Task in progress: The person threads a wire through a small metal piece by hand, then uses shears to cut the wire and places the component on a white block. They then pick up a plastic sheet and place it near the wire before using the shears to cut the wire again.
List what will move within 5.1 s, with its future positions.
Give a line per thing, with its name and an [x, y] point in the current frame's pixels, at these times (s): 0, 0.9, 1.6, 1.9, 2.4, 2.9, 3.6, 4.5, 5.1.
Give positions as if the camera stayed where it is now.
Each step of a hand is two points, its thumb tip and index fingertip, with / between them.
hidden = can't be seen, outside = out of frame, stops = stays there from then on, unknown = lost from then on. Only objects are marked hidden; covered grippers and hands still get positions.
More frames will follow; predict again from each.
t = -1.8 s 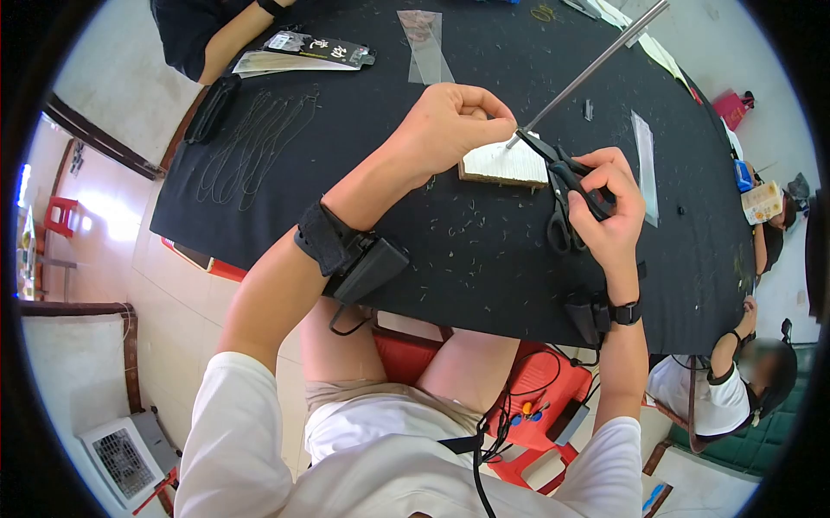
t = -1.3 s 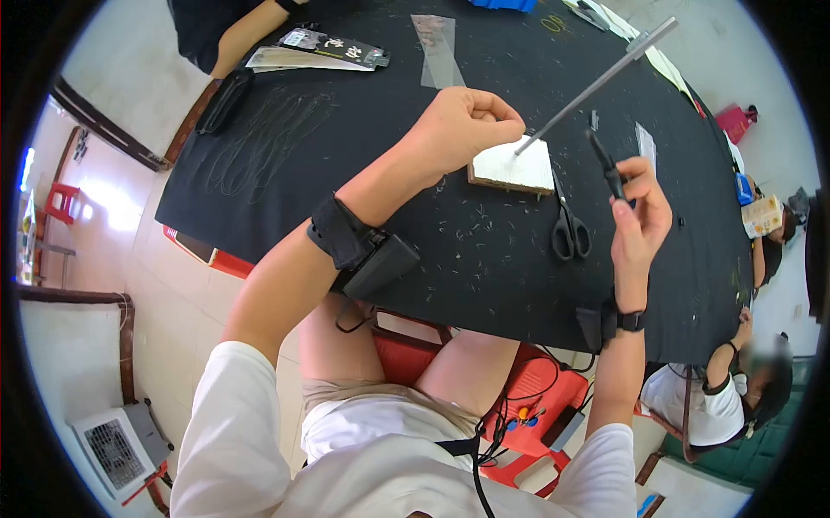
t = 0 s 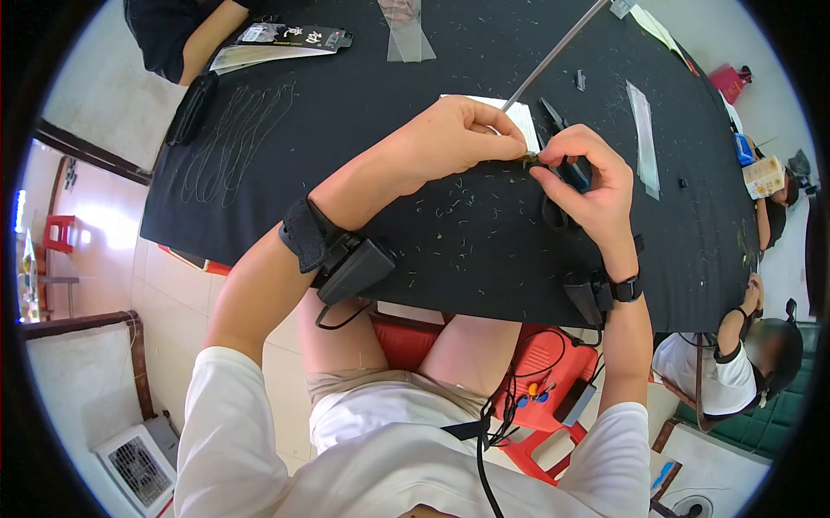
black scissors: [555, 203] [555, 203] [555, 203] [549, 197] [634, 229] [654, 196] [548, 134] [541, 137] [540, 136]
thin wire loop with metal crimp: [529, 158] [533, 158] [517, 139] [516, 131] [511, 120] [500, 102] [477, 72] [488, 80] [495, 78]
left hand: [523, 149]/[520, 152] [525, 150]/[523, 154] [512, 134]/[511, 134] [515, 127]/[513, 126] [509, 119]/[507, 117] [496, 98]/[498, 102] [469, 71]/[472, 82] [481, 77]/[486, 84] [489, 77]/[489, 78]
right hand: [540, 174]/[548, 161] [549, 167]/[550, 156] [565, 163]/[566, 156] [569, 216]/[584, 210] [649, 233]/[629, 228] [654, 202]/[616, 203] [546, 159]/[568, 141] [543, 163]/[566, 151] [542, 165]/[563, 152]

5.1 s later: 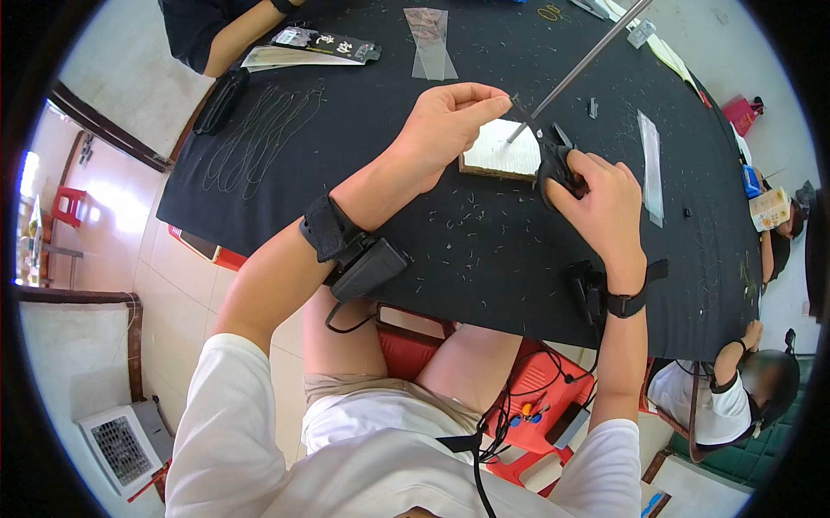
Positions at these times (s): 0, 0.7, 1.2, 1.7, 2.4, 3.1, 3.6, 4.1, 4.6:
right hand: [551, 185]/[571, 174] [553, 183]/[572, 185] [555, 181]/[576, 184] [554, 186]/[575, 191] [555, 182]/[574, 189] [551, 187]/[572, 198] stops

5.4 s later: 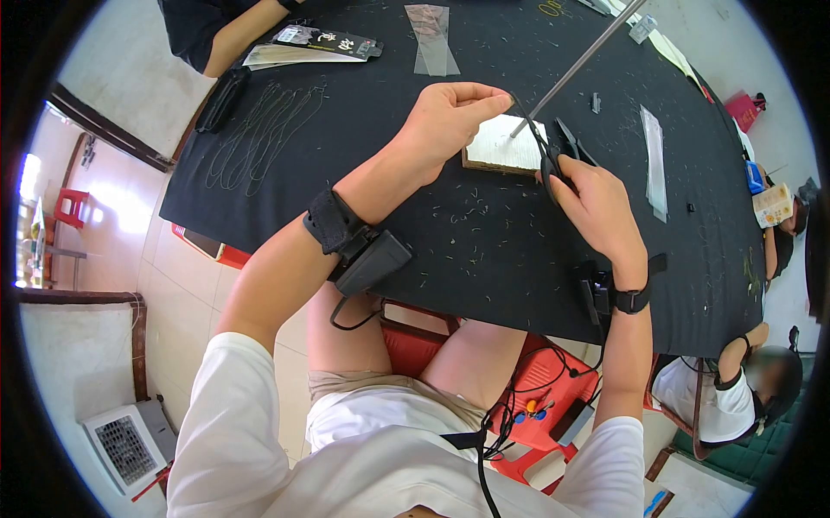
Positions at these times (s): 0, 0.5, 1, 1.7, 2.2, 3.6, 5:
black scissors: [546, 158] [551, 154] [548, 151] [545, 153] [545, 151] [546, 150] [555, 140]
left hand: [509, 99]/[507, 100] [506, 97]/[504, 98] [504, 94]/[502, 96] [504, 96]/[505, 99] [503, 97]/[506, 100] [497, 88]/[498, 91] [496, 86]/[502, 93]
right hand: [550, 179]/[568, 188] [553, 177]/[572, 182] [550, 176]/[570, 170] [550, 178]/[565, 171] [550, 176]/[568, 176] [549, 172]/[572, 170] [558, 163]/[578, 171]

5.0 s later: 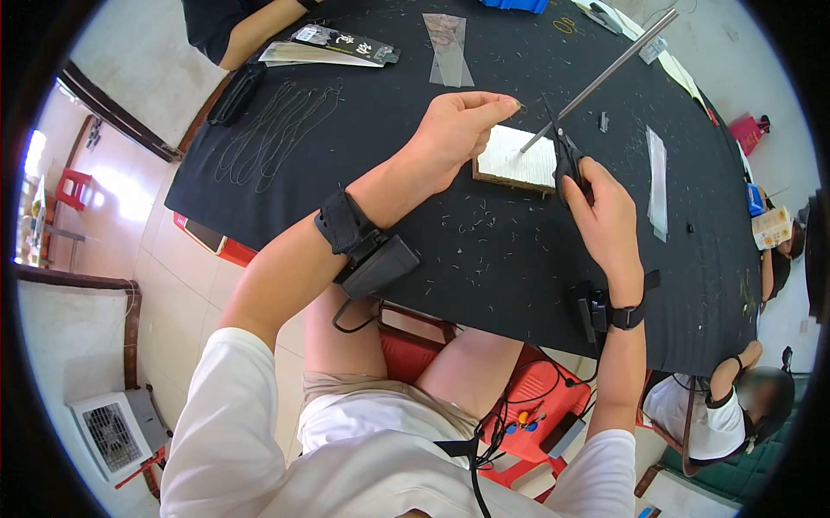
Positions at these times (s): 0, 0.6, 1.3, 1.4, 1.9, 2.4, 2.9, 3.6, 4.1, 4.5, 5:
black scissors: [564, 158] [559, 159] [542, 204] [544, 208] [549, 207] [550, 209] [553, 209] [544, 207] stops
thin wire loop with metal crimp: [520, 105] [526, 99] [536, 88] [594, 65] [694, 23] [687, 24] [681, 27] [661, 39] [634, 45] [613, 53] [589, 58]
left hand: [512, 102]/[516, 109] [515, 98]/[521, 102] [528, 86]/[530, 97] [581, 65]/[575, 79] [686, 18]/[680, 30] [677, 16]/[675, 29] [669, 22]/[672, 37] [641, 32]/[641, 39] [587, 17]/[580, 33] [566, 48]/[567, 53] [552, 99]/[550, 103]
right hand: [566, 180]/[584, 189] [562, 182]/[580, 191] [553, 222]/[564, 201] stops

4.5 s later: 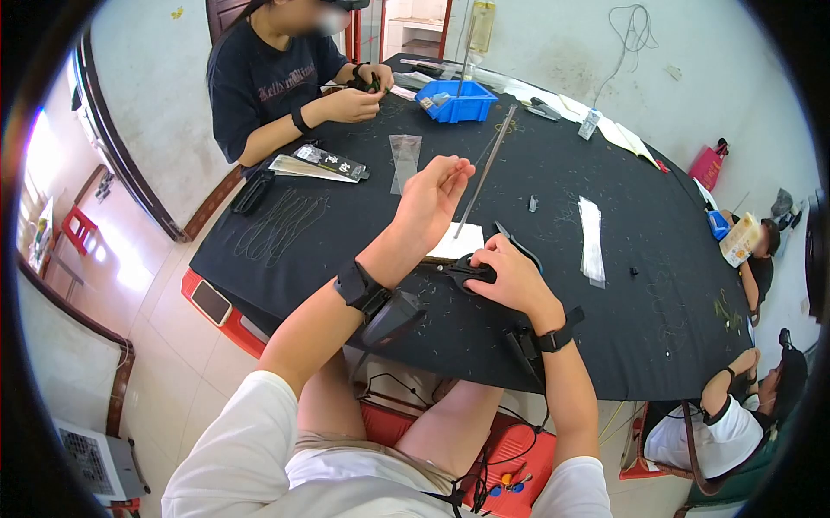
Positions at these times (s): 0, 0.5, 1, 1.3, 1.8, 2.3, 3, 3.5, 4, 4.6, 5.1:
thin wire loop with metal crimp: [485, 150] [479, 157] [481, 162] [484, 159] [489, 162] [460, 160] [453, 155] [222, 169] [289, 234] [300, 233] [300, 233]
left hand: [452, 158]/[455, 161] [456, 193]/[457, 196] [460, 195]/[459, 204] [460, 194]/[460, 204] [457, 201]/[464, 214] [456, 204]/[465, 217] [442, 190]/[454, 199] [435, 190]/[443, 198] [445, 216]/[455, 218] [458, 200]/[462, 200] [442, 198]/[439, 203]
right hand: [474, 285]/[480, 267] [474, 285]/[479, 266] [474, 281]/[481, 266] [478, 265]/[485, 262] [529, 124]/[533, 127] [502, 109]/[514, 113] [519, 103]/[527, 103] [291, 127]/[301, 118] [313, 192]/[321, 193] [331, 201]/[338, 202] [323, 166]/[329, 172]

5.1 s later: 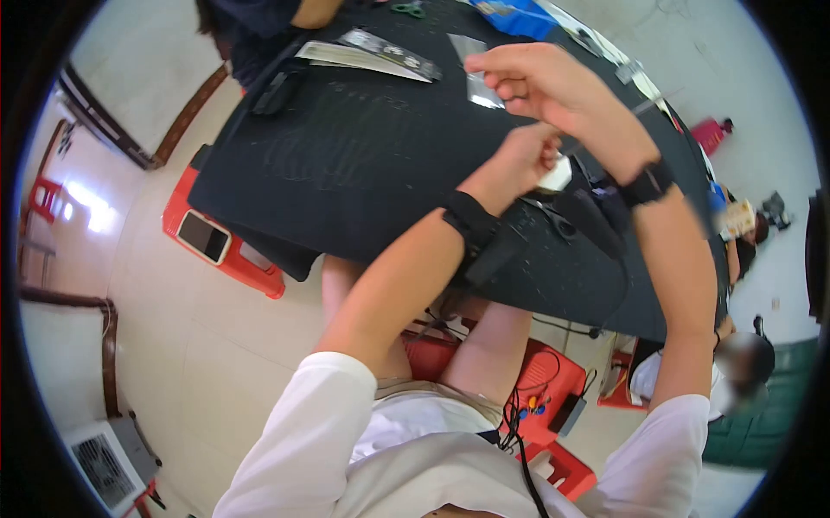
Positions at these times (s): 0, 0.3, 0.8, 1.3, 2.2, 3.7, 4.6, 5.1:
thin wire strand: hidden hidden hidden [674, 255] [727, 248] [605, 133] [589, 125] [603, 158]
left hand: [560, 126]/[556, 131] [566, 124]/[569, 132] [573, 131]/[574, 139] [573, 130]/[574, 139] [596, 145]/[598, 157] [602, 150]/[613, 171] [588, 140]/[596, 153] [592, 150]/[590, 170]
right hand: [473, 58]/[472, 69] [705, 183]/[693, 186] [692, 281]/[690, 284] [673, 256]/[677, 260] [738, 248]/[733, 244] [569, 202]/[563, 193] [574, 199]/[568, 192] [618, 173]/[608, 162]

